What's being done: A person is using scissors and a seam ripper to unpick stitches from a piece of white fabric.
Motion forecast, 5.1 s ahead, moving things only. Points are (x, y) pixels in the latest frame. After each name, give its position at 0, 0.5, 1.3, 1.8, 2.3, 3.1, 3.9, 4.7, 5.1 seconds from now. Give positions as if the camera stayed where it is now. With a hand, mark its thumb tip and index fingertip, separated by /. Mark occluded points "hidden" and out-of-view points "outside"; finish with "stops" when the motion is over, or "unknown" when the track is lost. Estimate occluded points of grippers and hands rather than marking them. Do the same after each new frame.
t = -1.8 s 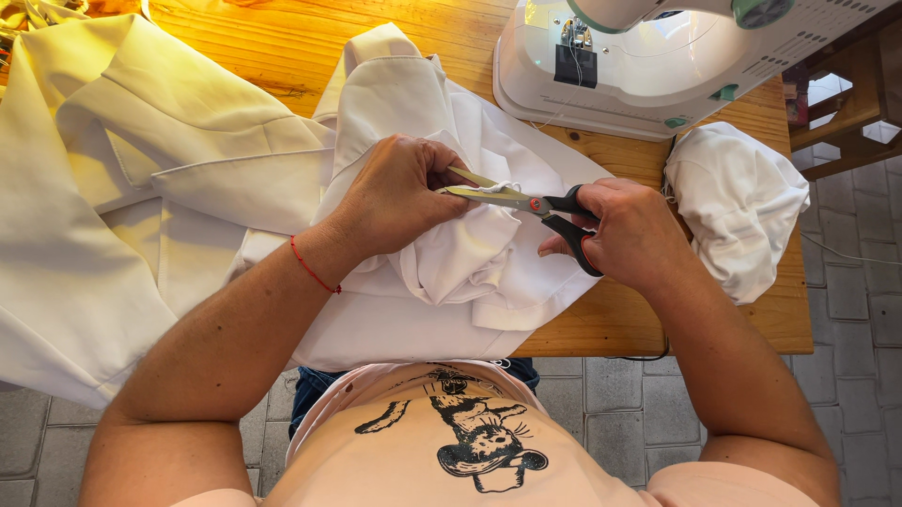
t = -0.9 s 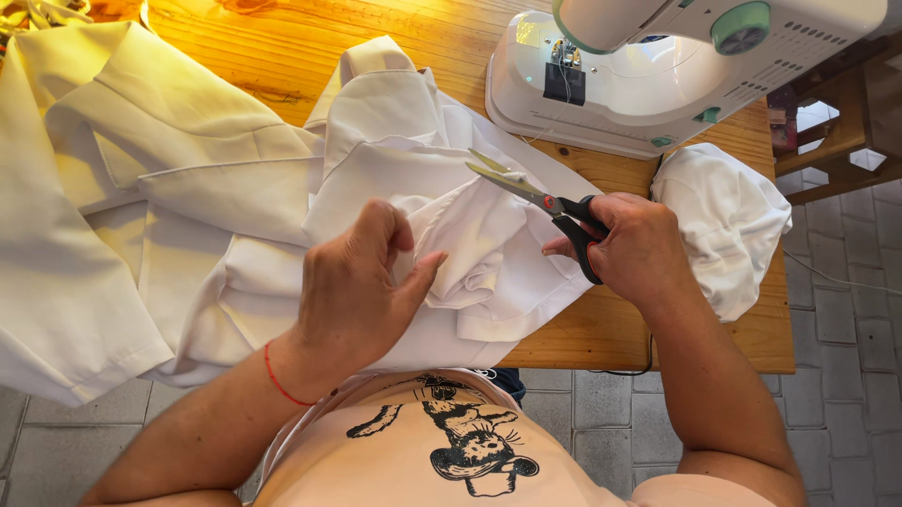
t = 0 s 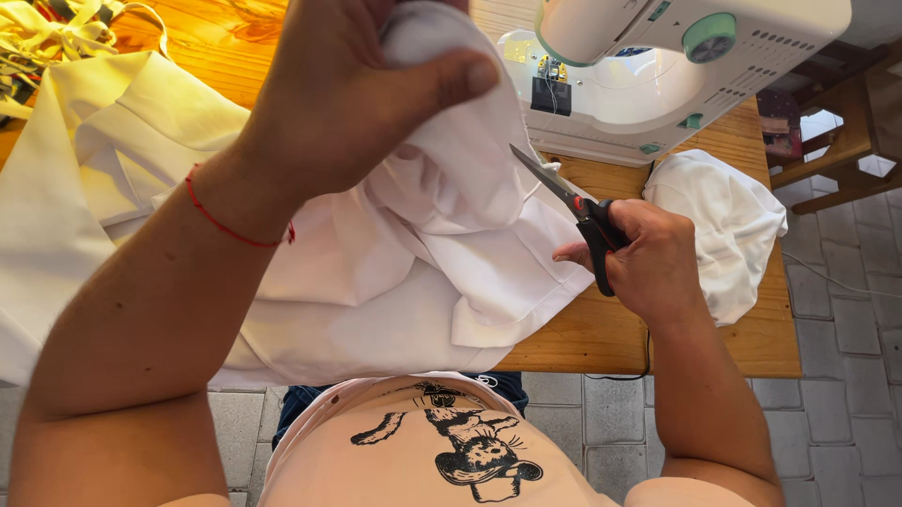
black-handled scissors: (579, 206) (547, 228) (520, 235) (513, 233) (508, 234) (504, 229) (511, 230) (510, 228) (517, 233)
large white garment: (331, 239) (275, 192) (267, 196) stops
left hand: (493, 69)/(457, 36) (403, 158)/(453, 148) (444, 192)/(449, 181) (452, 206)/(446, 195) (454, 214)/(452, 200) (452, 218)/(450, 208) (448, 216)/(451, 208) (448, 217)/(450, 207) (442, 207)/(445, 194)
right hand: (551, 252)/(634, 249) (538, 267)/(592, 269) (519, 273)/(557, 273) (511, 272)/(547, 271) (507, 276)/(543, 268) (505, 268)/(543, 259) (508, 268)/(547, 256) (511, 265)/(549, 254) (517, 270)/(555, 263)

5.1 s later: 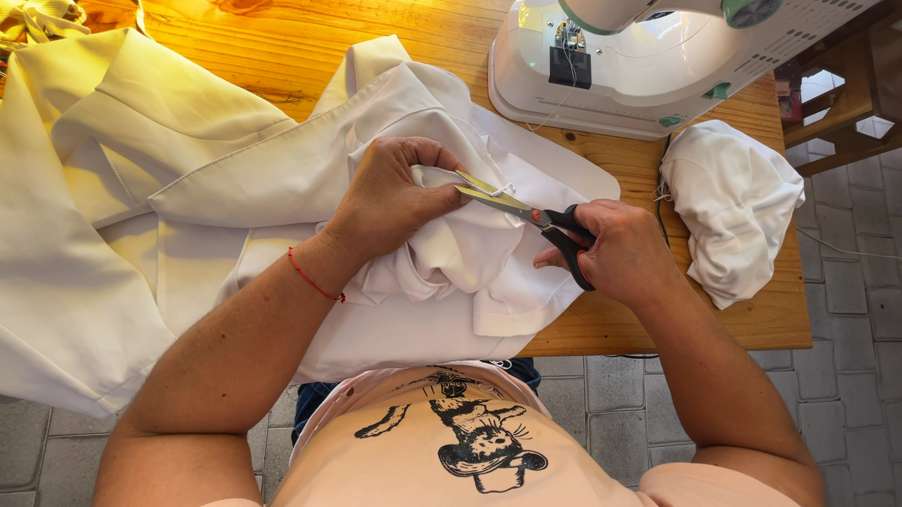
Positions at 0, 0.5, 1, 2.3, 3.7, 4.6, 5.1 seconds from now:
black-handled scissors: (537, 215) (540, 215) (522, 207) (518, 207) (558, 199) (549, 219) (539, 220)
large white garment: (279, 192) (278, 192) (278, 192) (277, 195) (260, 217) (298, 194) (284, 194)
left hand: (464, 195)/(466, 180) (463, 192)/(462, 177) (474, 202)/(474, 185) (476, 211)/(482, 198) (381, 159)/(381, 147) (452, 161)/(463, 159) (472, 207)/(462, 188)
right hand: (539, 255)/(577, 246) (541, 253)/(582, 248) (523, 251)/(561, 231) (520, 250)/(558, 228) (551, 243)/(596, 235) (549, 257)/(587, 255) (536, 256)/(576, 254)

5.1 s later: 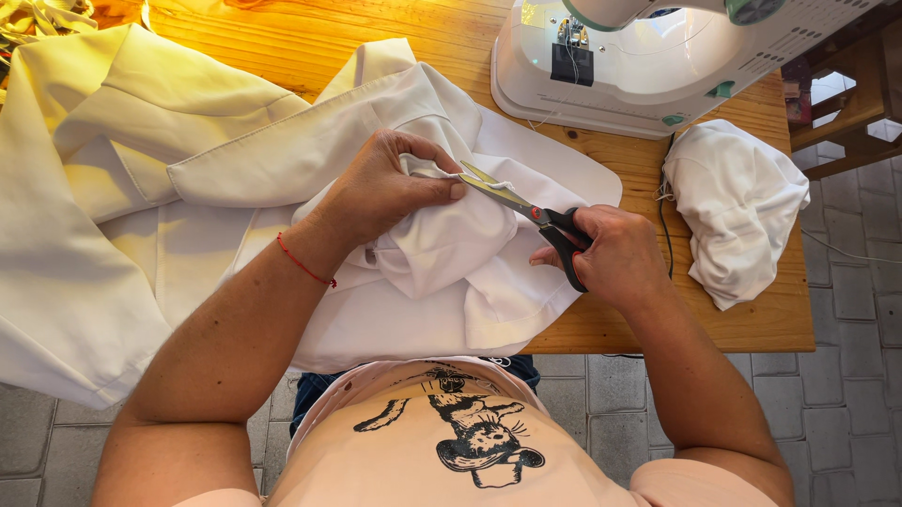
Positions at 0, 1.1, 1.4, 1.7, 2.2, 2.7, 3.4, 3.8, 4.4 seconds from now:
black-handled scissors: (537, 214) (522, 214) (514, 209) (521, 208) (531, 210) (531, 211) (512, 202) (522, 204) (530, 207)
left hand: (469, 199)/(459, 181) (473, 209)/(474, 189) (476, 208)/(472, 196) (472, 205)/(474, 191) (465, 191)/(463, 177) (464, 193)/(462, 180) (471, 201)/(473, 184) (467, 198)/(468, 181) (461, 181)/(475, 177)
right hand: (533, 250)/(574, 249) (523, 249)/(557, 235) (517, 251)/(548, 227) (525, 247)/(563, 231) (533, 247)/(571, 238) (532, 249)/(570, 240) (513, 242)/(548, 224) (523, 242)/(562, 229) (531, 241)/(565, 231)

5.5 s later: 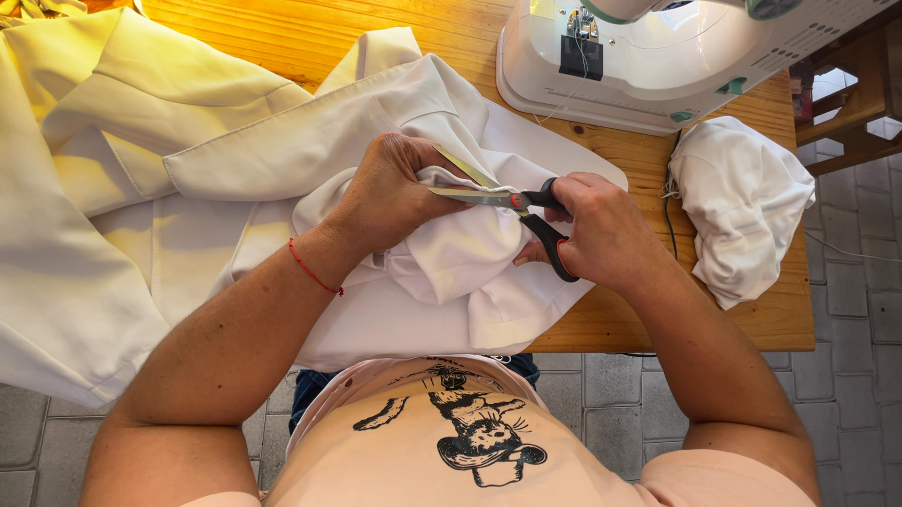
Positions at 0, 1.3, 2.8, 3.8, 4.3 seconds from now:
black-handled scissors: (517, 201) (532, 201) (521, 198) (540, 195) (540, 200)
left hand: (478, 203)/(482, 181) (470, 189)/(473, 173) (471, 199)/(477, 186) (423, 176)/(430, 164) (448, 174)/(465, 151)
right hand: (515, 250)/(546, 218) (533, 233)/(569, 223) (525, 230)/(558, 218) (540, 227)/(575, 218) (530, 238)/(578, 227)

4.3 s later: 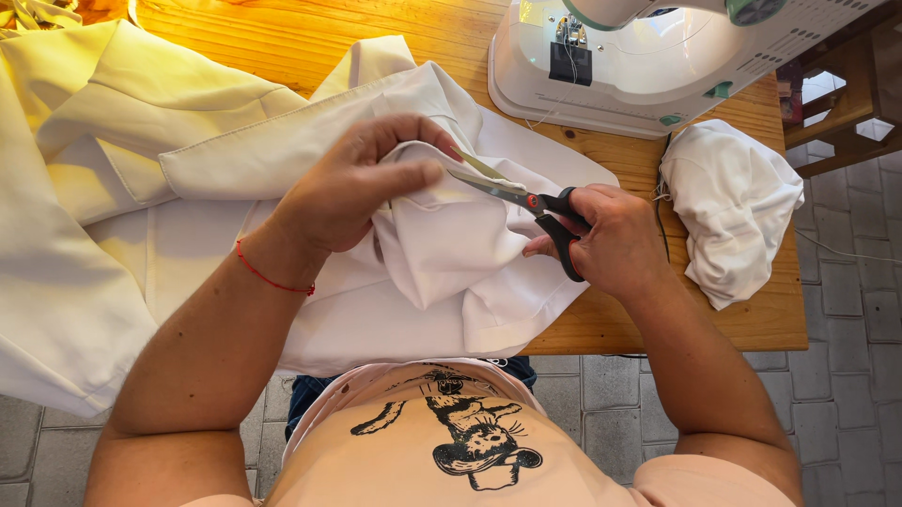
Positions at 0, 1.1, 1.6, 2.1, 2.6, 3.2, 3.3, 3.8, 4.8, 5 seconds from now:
black-handled scissors: (533, 203) (507, 206) (508, 206) (510, 205) (514, 207) (519, 210) (514, 209) stops
left hand: (441, 179)/(457, 156) (470, 205)/(467, 191) (474, 204)/(465, 190) (466, 206)/(461, 191) (467, 210)/(470, 194) stops
right hand: (524, 241)/(570, 229) (531, 240)/(541, 220) (537, 238)/(548, 219) (529, 235)/(544, 221) (529, 233)/(556, 224) (525, 242)/(555, 226) (524, 240)/(550, 222) (527, 235)/(552, 225) (521, 239)/(553, 220) (520, 234)/(554, 217)

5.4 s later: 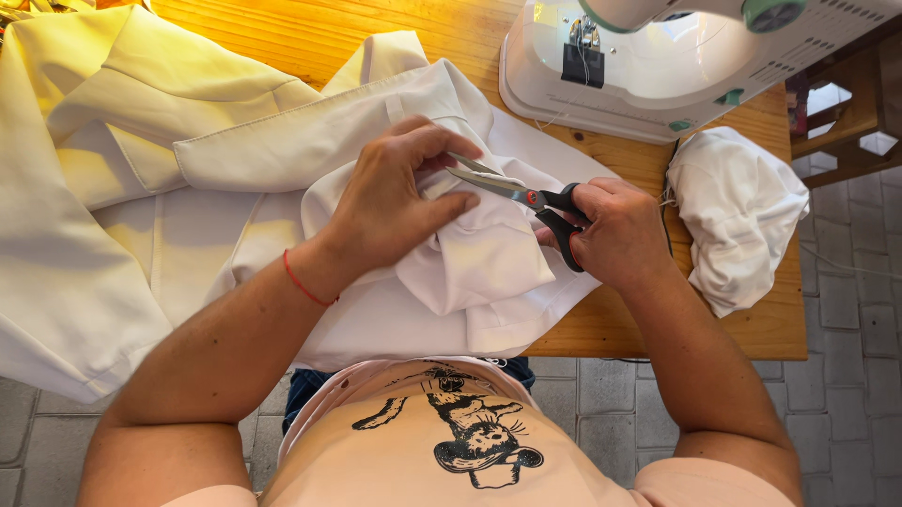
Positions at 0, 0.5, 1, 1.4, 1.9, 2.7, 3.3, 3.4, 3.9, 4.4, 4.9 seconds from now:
black-handled scissors: (533, 199) (541, 187) (553, 189) (565, 196) (564, 206) (556, 214) (551, 214) (551, 215) (539, 222) (538, 224) (529, 220)
large white garment: (287, 176) (282, 188) (286, 182) (347, 270) (304, 174) stops
left hand: (474, 205)/(476, 157) (446, 265)/(419, 251) (404, 191)/(391, 187) (393, 99)/(438, 102) (498, 189)/(468, 156) (449, 158)/(460, 159) (452, 208)/(443, 202) (445, 182)/(444, 185) (474, 195)/(477, 179) (487, 196)/(489, 181) (482, 205)/(489, 193)
right hand: (531, 230)/(573, 221) (546, 215)/(576, 218) (542, 225)/(583, 223) (540, 243)/(614, 235) (544, 251)/(611, 245) (543, 249)/(583, 247) (539, 250)/(581, 250) (539, 251)/(580, 250) (531, 257)/(570, 255) (531, 261)/(566, 256) (525, 259)/(560, 245)

